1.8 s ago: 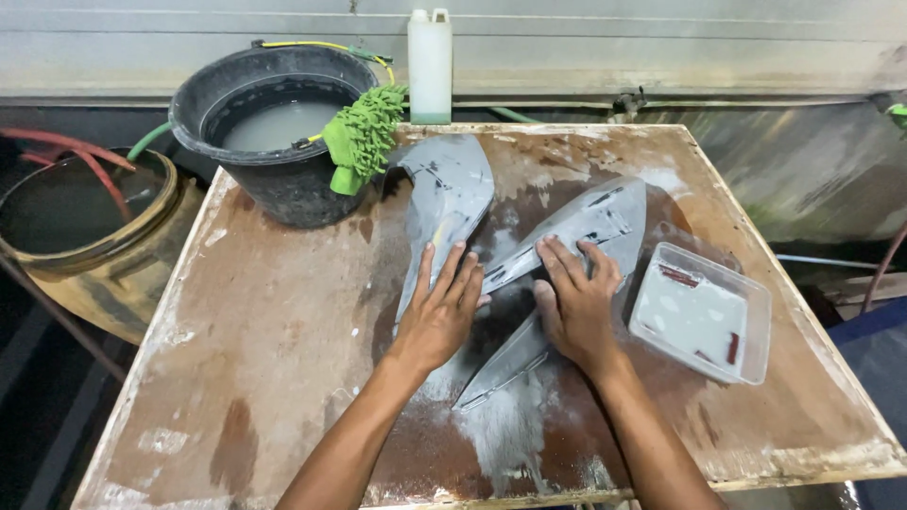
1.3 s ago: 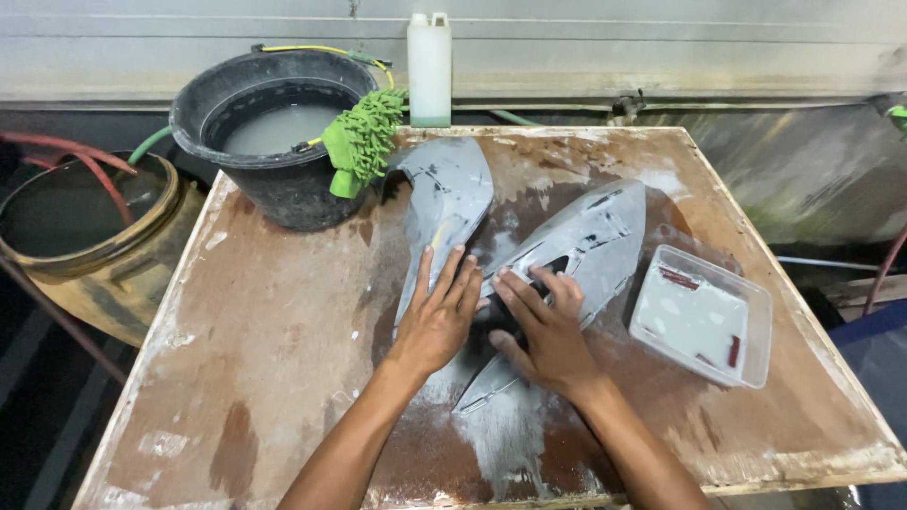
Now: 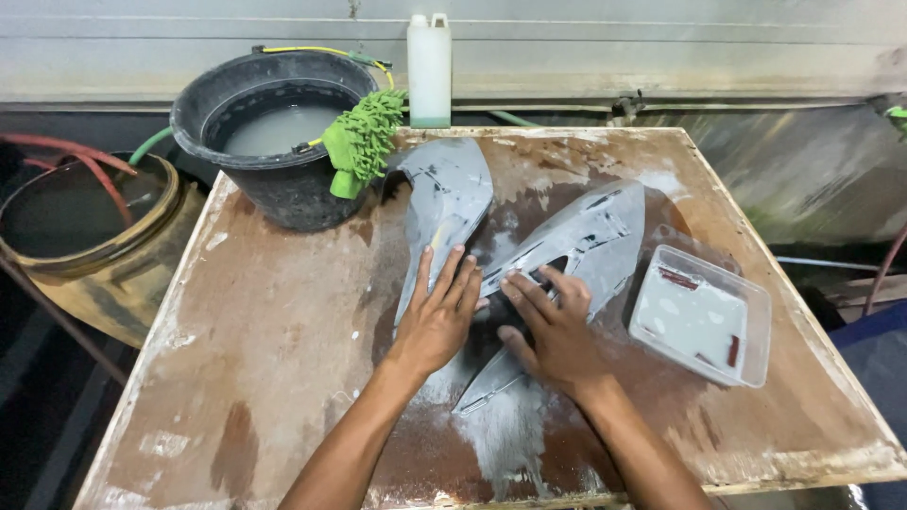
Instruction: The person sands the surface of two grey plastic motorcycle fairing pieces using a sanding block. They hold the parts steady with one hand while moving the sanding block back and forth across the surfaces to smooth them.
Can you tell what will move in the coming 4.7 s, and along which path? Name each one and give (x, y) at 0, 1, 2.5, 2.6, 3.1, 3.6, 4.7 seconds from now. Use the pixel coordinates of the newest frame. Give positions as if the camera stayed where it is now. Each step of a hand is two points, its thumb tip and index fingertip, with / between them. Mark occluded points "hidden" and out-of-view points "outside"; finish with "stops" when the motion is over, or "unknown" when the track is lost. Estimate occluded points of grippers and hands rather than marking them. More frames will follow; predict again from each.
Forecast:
small sanding block: (512, 280) (519, 279) (511, 282) (551, 255) (526, 271) (531, 269) (536, 262)
right hand: (499, 327)/(498, 284) (504, 322)/(507, 282) (499, 331)/(497, 284) (539, 290)/(539, 249) (507, 323)/(512, 271) (518, 312)/(517, 266) (519, 308)/(523, 262)

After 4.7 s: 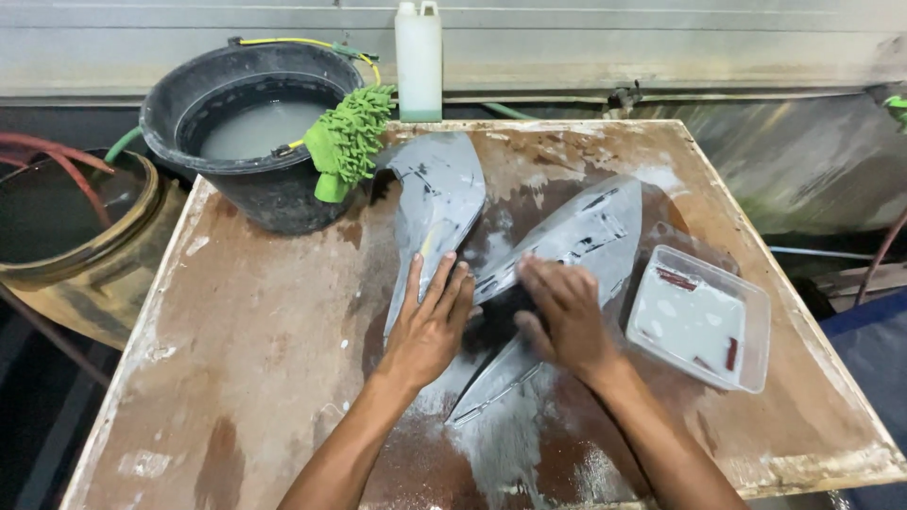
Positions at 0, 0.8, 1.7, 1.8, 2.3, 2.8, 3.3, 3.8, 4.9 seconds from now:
small sanding block: (529, 265) (535, 254) (496, 281) (510, 270) (527, 254) (490, 285) (531, 257) (509, 275) (505, 288)
right hand: (511, 313)/(516, 265) (518, 302)/(524, 251) (481, 343)/(484, 288) (498, 321)/(499, 274) (511, 304)/(515, 254) (479, 347)/(478, 293) (520, 300)/(518, 254) (495, 334)/(496, 281) (496, 338)/(491, 297)

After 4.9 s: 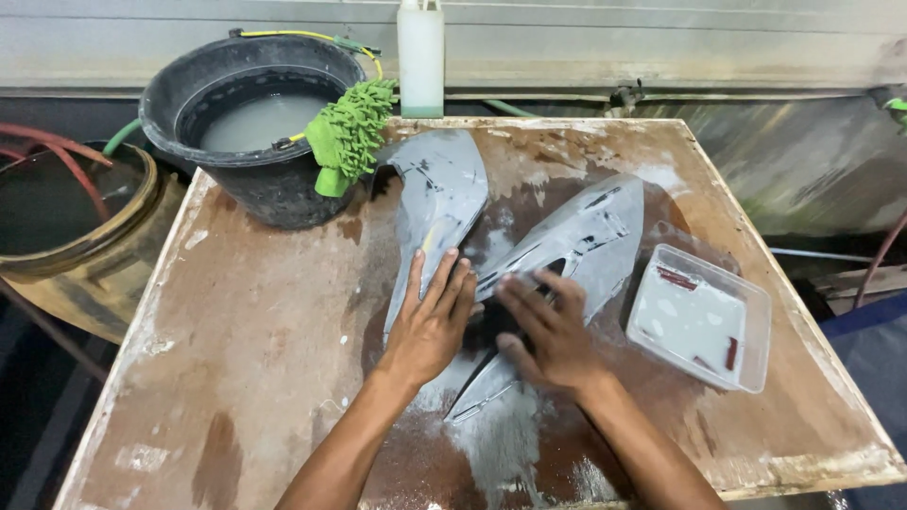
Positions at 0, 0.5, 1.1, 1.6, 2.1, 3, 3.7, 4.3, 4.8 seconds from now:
small sanding block: (507, 285) (522, 274) (516, 283) (524, 271) (545, 253) (498, 284) (531, 265) (555, 246) (559, 247)
left hand: (478, 300)/(473, 274) (479, 300)/(471, 274) (475, 300)/(472, 275) (475, 300)/(471, 275) (476, 299)/(472, 274) (472, 301)/(471, 274) (475, 300)/(471, 274) (477, 299)/(473, 275) (460, 297)/(456, 270)
right hand: (498, 335)/(492, 294) (519, 311)/(512, 274) (501, 326)/(501, 288) (517, 305)/(511, 273) (529, 296)/(533, 252) (486, 342)/(485, 289) (506, 321)/(518, 268) (541, 283)/(542, 240) (544, 288)/(546, 244)

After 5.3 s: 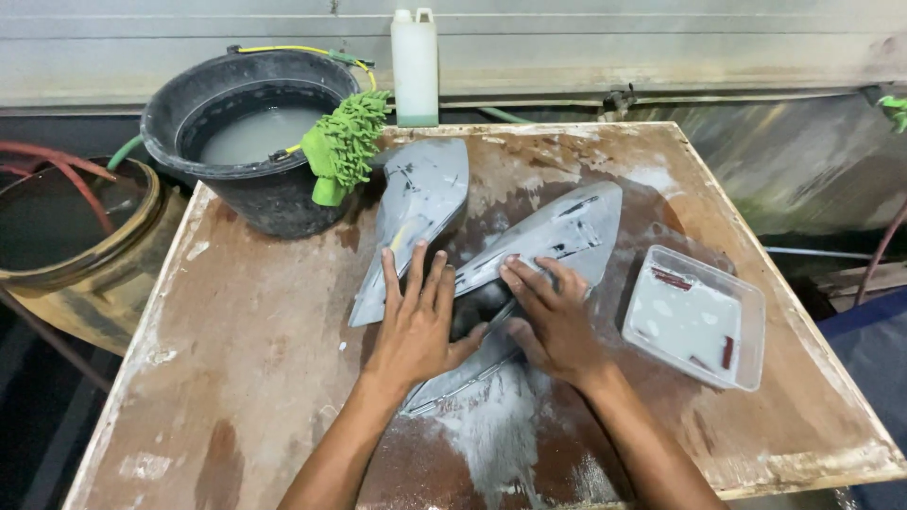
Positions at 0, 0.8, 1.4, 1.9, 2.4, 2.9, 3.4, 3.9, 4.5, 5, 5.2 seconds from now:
grey plastic motorcycle fairing: (536, 239) (523, 239) (515, 248) (505, 244) (498, 247) (497, 248) (503, 242) (497, 249) (502, 243) (497, 249) (505, 238)
small sanding block: (512, 268) (535, 242) (536, 252) (503, 264) (509, 254) (518, 245) (488, 261) (523, 240) (491, 261) (527, 240) (499, 257)
left hand: (486, 325)/(452, 269) (492, 350)/(461, 270) (481, 367)/(475, 275) (477, 356)/(446, 260) (485, 342)/(454, 263) (486, 328)/(455, 264) (485, 324)/(453, 264) (487, 327)/(452, 263) (483, 323)/(453, 269) stops
right hand: (506, 322)/(498, 269) (525, 287)/(522, 239) (521, 313)/(525, 255) (492, 327)/(489, 273) (503, 301)/(496, 255) (496, 300)/(505, 245) (473, 325)/(475, 264) (503, 286)/(510, 239) (473, 327)/(477, 265) (513, 283)/(515, 236) (479, 319)/(484, 257)

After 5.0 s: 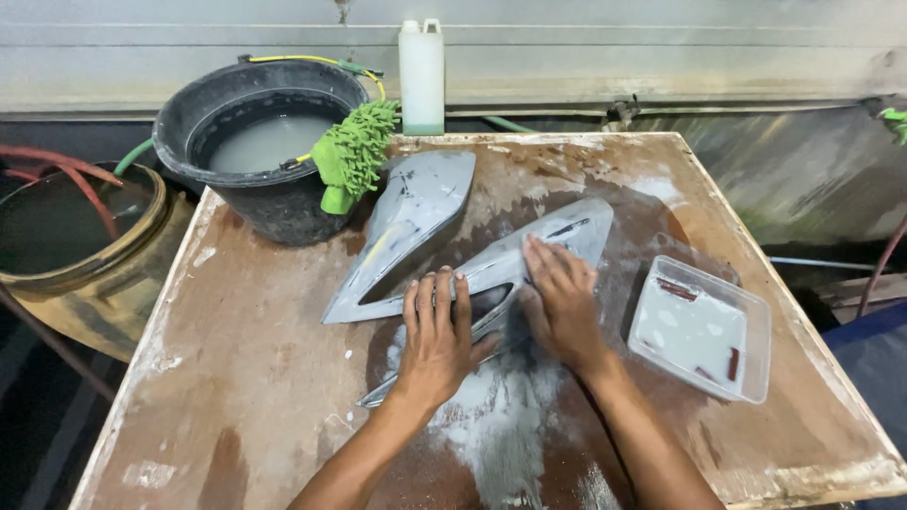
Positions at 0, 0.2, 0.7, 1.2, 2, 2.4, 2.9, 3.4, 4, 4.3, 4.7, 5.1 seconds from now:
small sanding block: (534, 248) (506, 264) (513, 259) (544, 244) (514, 264) (498, 270) (538, 242) (518, 256) (537, 249) (532, 248) (533, 249) (511, 259)
left hand: (494, 331)/(461, 276) (490, 337)/(462, 279) (493, 332)/(461, 278) (493, 327)/(461, 277) (482, 315)/(462, 274) (490, 325)/(462, 276) (492, 326)/(463, 274) stops
right hand: (520, 290)/(522, 244) (486, 326)/(491, 264) (504, 308)/(499, 259) (540, 281)/(533, 238) (511, 302)/(499, 262) (503, 310)/(486, 272) (534, 278)/(525, 238) (505, 306)/(489, 268) (534, 280)/(525, 241) (530, 284)/(519, 247) (532, 281)/(522, 244) (508, 288)/(494, 261)

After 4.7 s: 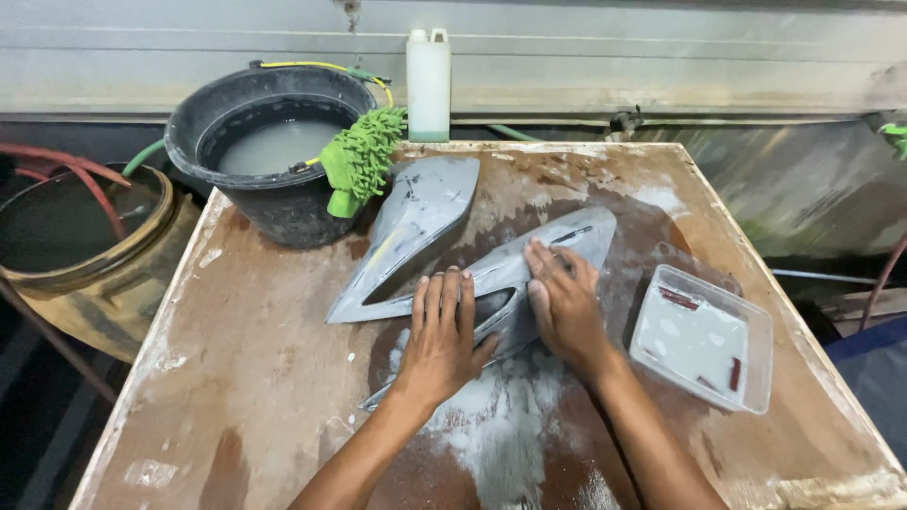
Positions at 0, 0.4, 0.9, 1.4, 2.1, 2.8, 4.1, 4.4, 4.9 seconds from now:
small sanding block: (536, 252) (513, 262) (519, 259) (528, 256) (523, 257) (523, 263) (535, 258) stops
right hand: (534, 283)/(525, 247) (510, 291)/(496, 263) (515, 286)/(499, 262) (521, 286)/(510, 255) (518, 290)/(506, 258) (521, 295)/(509, 263) (522, 292)/(519, 257) (516, 300)/(514, 262) (530, 290)/(517, 262)

